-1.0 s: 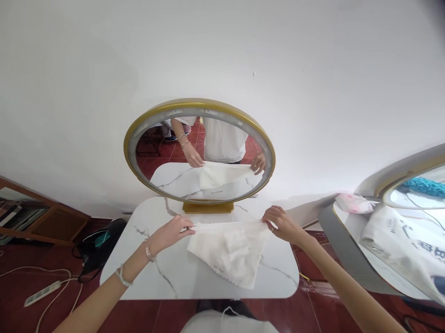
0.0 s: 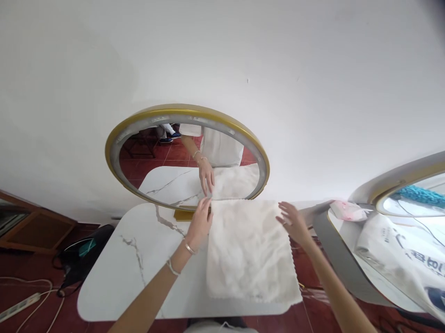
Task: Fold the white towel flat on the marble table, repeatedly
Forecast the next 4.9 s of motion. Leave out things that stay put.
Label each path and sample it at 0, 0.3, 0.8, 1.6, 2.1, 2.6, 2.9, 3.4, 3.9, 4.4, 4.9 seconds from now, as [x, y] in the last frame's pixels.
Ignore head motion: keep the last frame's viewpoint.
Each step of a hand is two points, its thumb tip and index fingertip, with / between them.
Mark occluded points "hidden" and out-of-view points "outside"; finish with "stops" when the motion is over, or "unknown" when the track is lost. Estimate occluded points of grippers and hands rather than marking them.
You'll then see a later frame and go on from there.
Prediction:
white towel: [250, 250] [244, 249] [246, 240] [254, 279] [253, 249] [257, 258] [255, 268] [213, 263] [166, 262] [159, 238] [129, 258]
left hand: [213, 216]/[218, 209] [232, 232]/[233, 221] [237, 216]/[233, 205] [250, 257]/[251, 238] [256, 225]/[263, 218] [263, 268]/[261, 246] [257, 297]/[260, 272] [212, 275]/[214, 254] [169, 271]/[168, 251] [161, 242]/[159, 228] [129, 269]/[124, 257]
right hand: [280, 218]/[278, 211] [242, 233]/[240, 221] [243, 218]/[244, 207] [261, 267]/[264, 249] [259, 239]/[260, 226] [269, 265]/[275, 248] [267, 282]/[278, 265] [220, 240]/[228, 227] [175, 238]/[178, 222] [166, 217]/[172, 207] [114, 255]/[117, 237]

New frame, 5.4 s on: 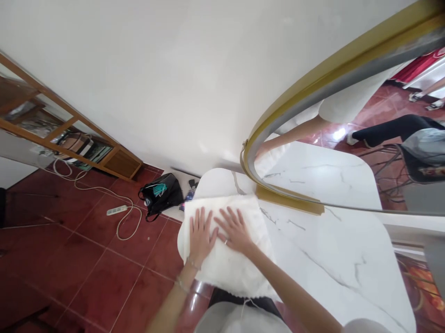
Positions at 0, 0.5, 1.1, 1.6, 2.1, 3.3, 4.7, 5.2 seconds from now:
white towel: [226, 245] [227, 204] [244, 252] [286, 249] [260, 257] [374, 297] hidden outside
left hand: [213, 234]/[210, 218] [222, 187]/[220, 174] [229, 242]/[224, 225] [276, 226]/[279, 211] [245, 241]/[244, 224] [331, 243]/[338, 243] unknown
right hand: [219, 240]/[213, 225] [225, 200]/[230, 185] [239, 277]/[234, 256] [277, 247]/[281, 231] [248, 282]/[251, 254] [366, 257]/[369, 242] unknown

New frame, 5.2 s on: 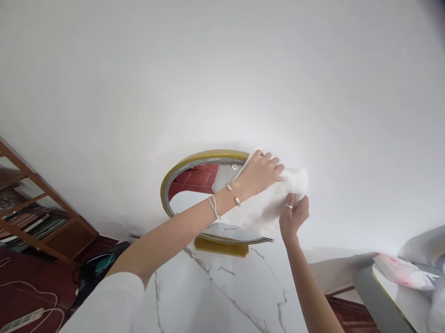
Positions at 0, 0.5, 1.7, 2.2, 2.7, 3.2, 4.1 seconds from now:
white towel: [268, 199] [230, 181] [204, 223] [196, 168] [220, 238] [221, 202] [236, 247]
left hand: [281, 178]/[276, 170] [207, 160]/[208, 149] [181, 232]/[187, 232] [165, 181]/[165, 174] [200, 242]/[201, 243] [191, 209]/[191, 207] [219, 251]/[213, 262]
right hand: [293, 195]/[290, 195] [236, 159]/[238, 154] [197, 220]/[188, 227] [194, 174]/[171, 168] unknown

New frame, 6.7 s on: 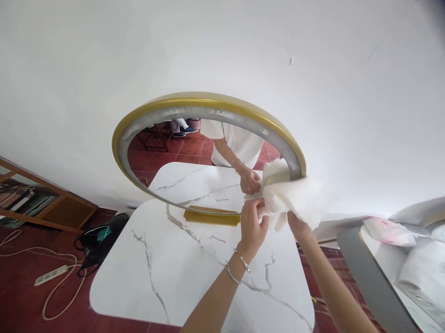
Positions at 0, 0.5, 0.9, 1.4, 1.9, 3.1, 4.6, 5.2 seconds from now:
white towel: [293, 199] [245, 226] [242, 239] [239, 248] [242, 255] outside [258, 251] [269, 250]
left hand: [263, 211]/[265, 203] [228, 238]/[231, 232] [222, 243]/[227, 235] [216, 247]/[225, 241] [209, 251]/[205, 254] outside [249, 220]/[247, 208] [274, 229]/[276, 216]

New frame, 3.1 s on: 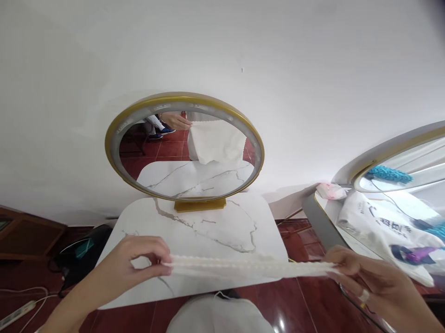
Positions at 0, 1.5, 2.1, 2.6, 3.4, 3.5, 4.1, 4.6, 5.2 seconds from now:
white towel: [247, 268] [244, 227] [252, 224] [251, 259] [255, 245] [255, 248] [227, 245] [184, 249] [159, 233]
left hand: [170, 269]/[164, 274] [233, 203]/[231, 194] [255, 207]/[255, 196] [252, 244]/[254, 228] [264, 278]/[264, 254] [263, 285]/[264, 259] [230, 269]/[231, 247] [192, 272]/[192, 249] [159, 214]/[157, 205]
right hand: [334, 277]/[351, 288] [236, 204]/[238, 196] [260, 212]/[261, 202] unknown

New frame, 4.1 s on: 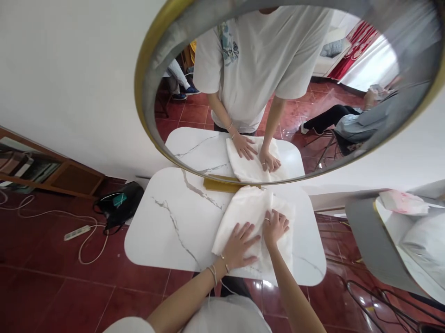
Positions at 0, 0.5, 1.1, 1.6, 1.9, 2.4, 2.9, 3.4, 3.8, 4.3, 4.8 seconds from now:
white towel: [254, 233] [211, 228] [185, 204] [162, 226] [167, 249] [187, 203] [171, 241] [226, 233] [278, 247] [285, 226] [286, 215]
left hand: [258, 259]/[261, 237] [218, 252]/[219, 230] [185, 185]/[184, 176] [156, 209]/[150, 198] [153, 254]/[144, 239] [179, 192]/[176, 181] [157, 236]/[148, 223] [217, 219]/[212, 204] [265, 244]/[266, 223] [273, 220]/[272, 204] [277, 211]/[273, 196]
right hand: [270, 213]/[271, 211] [214, 206]/[220, 193] [189, 183]/[194, 173] [161, 208]/[160, 193] [158, 266]/[154, 240] [184, 197]/[189, 182] [159, 283]/[159, 244] [219, 248]/[218, 228] [273, 260]/[283, 239] [289, 222]/[294, 209] [290, 201]/[295, 192]

